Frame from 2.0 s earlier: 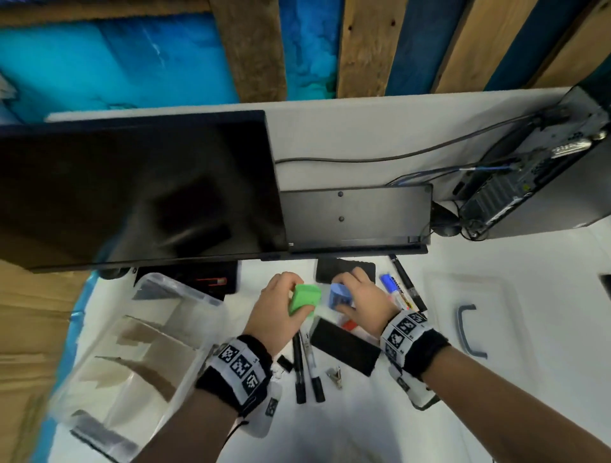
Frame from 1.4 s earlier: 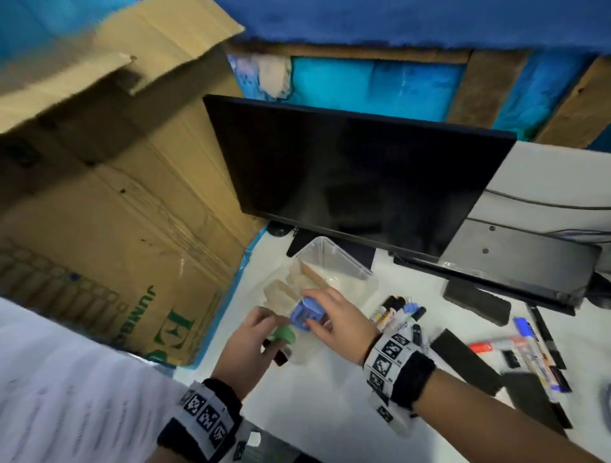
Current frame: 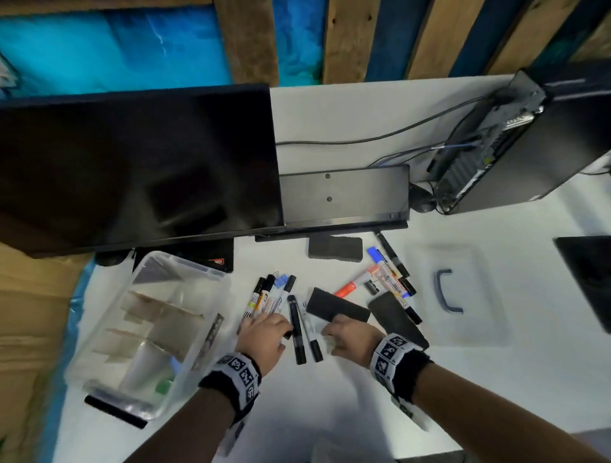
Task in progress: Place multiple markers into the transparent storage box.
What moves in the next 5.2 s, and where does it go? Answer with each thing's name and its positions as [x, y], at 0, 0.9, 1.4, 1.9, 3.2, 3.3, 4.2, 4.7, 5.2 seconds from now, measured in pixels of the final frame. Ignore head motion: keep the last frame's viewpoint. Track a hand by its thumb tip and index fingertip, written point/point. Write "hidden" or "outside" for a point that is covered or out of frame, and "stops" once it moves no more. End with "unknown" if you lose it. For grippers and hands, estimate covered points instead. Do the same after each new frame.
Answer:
gold binder clip: [329, 341] [351, 290] [362, 262] hidden [115, 342] [106, 349] hidden hidden hidden
black binder clip: [286, 334] [255, 331] hidden hidden [70, 369] [74, 371] hidden hidden hidden
blue binder clip: [281, 281] [281, 279] [351, 259] hidden hidden hidden hidden hidden hidden
pair of slim black markers: [304, 330] [304, 330] [304, 330] [304, 330] [304, 330] [304, 330] [304, 330] [304, 328] [296, 304]
left hand: [283, 339]/[295, 323] [263, 333]/[267, 318] [299, 295]/[308, 297] [384, 293]/[377, 281] [95, 371]/[91, 346] [92, 373]/[86, 342] [271, 330]/[260, 301] [267, 329]/[258, 317] [263, 323]/[257, 313]
right hand: [334, 352]/[324, 334] [276, 286]/[279, 269] [349, 261]/[353, 258] [409, 271]/[406, 268] [111, 362]/[99, 342] [110, 367]/[98, 343] [286, 332]/[303, 313] [299, 327]/[304, 309] [293, 305]/[296, 299]

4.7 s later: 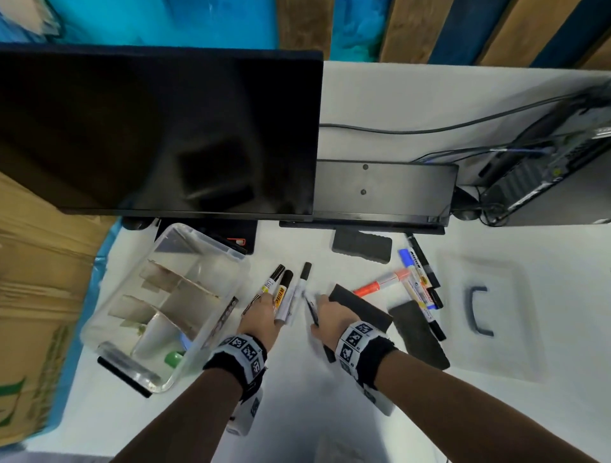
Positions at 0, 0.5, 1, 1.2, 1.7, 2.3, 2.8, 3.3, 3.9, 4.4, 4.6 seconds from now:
bunch of black-capped white markers: [268, 288] [275, 295] [180, 300] [180, 298] [195, 308] [186, 305] [186, 305] [186, 305] hidden hidden hidden
pair of slim black markers: [317, 323] [313, 298] [188, 285] [177, 282] [193, 309] [189, 295] hidden hidden hidden hidden hidden
pair of black-capped markers: [297, 292] [297, 292] [297, 292] [297, 292] [297, 292] [297, 292] [297, 282] [294, 277] [159, 289] [158, 287] [163, 292]
red marker: [378, 284] [378, 284] hidden hidden hidden hidden [369, 288] [346, 255] [169, 274] [190, 296] [190, 296]
transparent storage box: [167, 305] [167, 305] [167, 305] [167, 305] [167, 305] [167, 305] [167, 305] [167, 305] [167, 305] [167, 305] [184, 300]
left hand: [280, 318]/[272, 304] [277, 314]/[272, 302] [176, 308]/[174, 323] [175, 308]/[169, 323] [155, 298]/[160, 301] [292, 286]/[277, 267] [300, 294]/[281, 279] [299, 286]/[293, 286] [156, 288]/[154, 301] [155, 271]/[139, 270] [161, 258]/[144, 245]
right hand: [313, 322]/[320, 304] [311, 300]/[314, 294] [172, 287]/[178, 275] [163, 286]/[168, 277] [151, 287]/[162, 266] [337, 271]/[344, 259] [380, 287]/[373, 279] [348, 264]/[350, 254] [160, 281]/[155, 261] [178, 278]/[179, 266] [225, 271]/[230, 261]

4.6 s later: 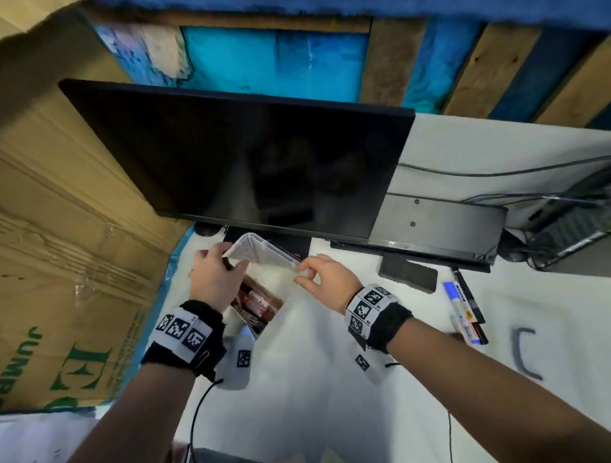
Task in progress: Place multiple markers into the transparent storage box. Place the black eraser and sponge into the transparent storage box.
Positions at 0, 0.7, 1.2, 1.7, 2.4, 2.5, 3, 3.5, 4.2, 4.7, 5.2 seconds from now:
pair of black-capped markers: [236, 290] [244, 307] [244, 307] hidden hidden hidden hidden hidden hidden hidden hidden
blue-capped marker bunch: [461, 311] [461, 311] [461, 311] [462, 309] [455, 308] [454, 305] [347, 269] [221, 280] [247, 303] stops
black marker bunch: [469, 296] [469, 296] [469, 296] [469, 297] [469, 299] [466, 297] [371, 257] [254, 276] [239, 278] [248, 288] [257, 298]
black eraser with purple-orange back: [400, 333] [400, 333] [400, 333] [400, 333] [400, 333] [400, 333] [400, 333] [400, 333] [400, 333] [400, 333] [411, 342]
black sponge eraser: [465, 380] [465, 380] [465, 380] [465, 380] [465, 380] [465, 380] [465, 380] hidden hidden hidden [450, 367]
left hand: [245, 259]/[230, 247] [240, 266]/[227, 257] [462, 301]/[439, 287] [476, 333]/[453, 308] [466, 300]/[470, 303] [460, 298]/[469, 300] [359, 272]/[340, 233] [223, 278]/[200, 246] [219, 275]/[206, 263] [339, 277]/[333, 255] [403, 351]/[411, 322]
right hand: [295, 278]/[298, 270] [323, 284]/[326, 271] [474, 303]/[484, 292] [470, 307]/[475, 297] [465, 300]/[469, 300] [465, 300]/[466, 297] [367, 269]/[382, 262] [248, 282]/[250, 272] [241, 294]/[243, 278] [360, 300]/[371, 282] [442, 379]/[456, 334]

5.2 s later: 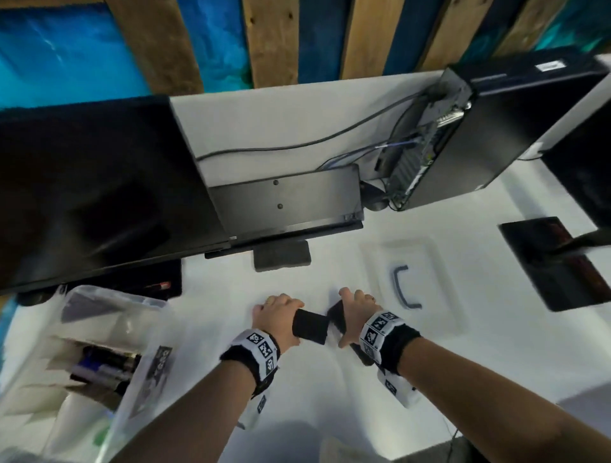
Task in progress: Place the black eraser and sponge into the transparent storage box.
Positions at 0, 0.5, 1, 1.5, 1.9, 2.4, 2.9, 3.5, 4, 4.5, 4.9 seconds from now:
black eraser with purple-orange back: [305, 326] [286, 254] [285, 265] [114, 325] outside outside [42, 333] outside [38, 337] [101, 310] [126, 325]
black eraser with blue back: [282, 255] [295, 257] [295, 271] [143, 321] outside [9, 357] [81, 306] [90, 311] [122, 348] [122, 348] hidden
black sponge eraser: [347, 330] [334, 274] [327, 262] [182, 291] [69, 320] [101, 342] hidden hidden hidden hidden hidden
left hand: [300, 338]/[303, 305] [289, 267]/[279, 248] [291, 281]/[272, 269] [134, 321]/[124, 326] outside outside [51, 330]/[45, 315] outside [14, 338]/[22, 327] [12, 338]/[12, 328] [40, 334]/[46, 325]
right hand: [339, 348]/[344, 299] [322, 279]/[340, 252] [314, 259]/[327, 234] [167, 296]/[168, 260] [63, 341]/[68, 302] [66, 310]/[72, 297] [51, 312]/[53, 276] [79, 335]/[80, 296] [45, 361]/[29, 325] [96, 344]/[83, 304] [118, 324]/[122, 293]

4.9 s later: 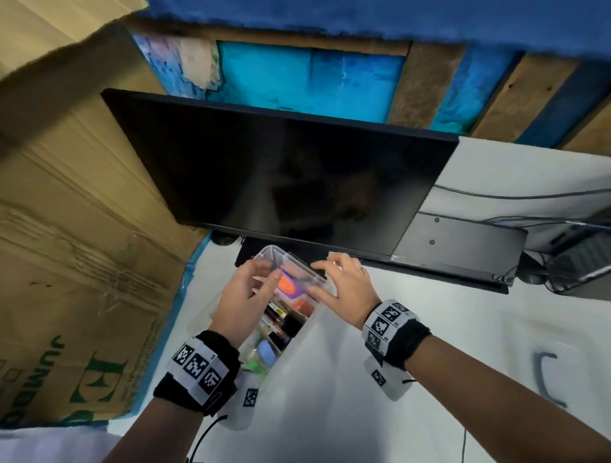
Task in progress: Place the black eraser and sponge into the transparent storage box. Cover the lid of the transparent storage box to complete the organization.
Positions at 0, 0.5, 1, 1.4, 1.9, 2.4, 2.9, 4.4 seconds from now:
transparent lid with handle: [553, 379] [553, 379] [535, 378] [505, 334] [342, 266] [247, 264] [263, 299] [262, 304]
left hand: [280, 271]/[277, 265] [519, 352]/[489, 309] [527, 382]/[492, 350] [498, 338]/[492, 338] [328, 300]/[311, 321] [237, 325]/[206, 281] [241, 334]/[187, 319] [213, 325]/[201, 335]
right hand: [309, 286]/[313, 264] [536, 375]/[607, 365] [549, 401]/[599, 400] [514, 366]/[550, 338] [404, 193]/[375, 207] [288, 221]/[283, 210] [297, 256]/[298, 245] [304, 282]/[316, 258]

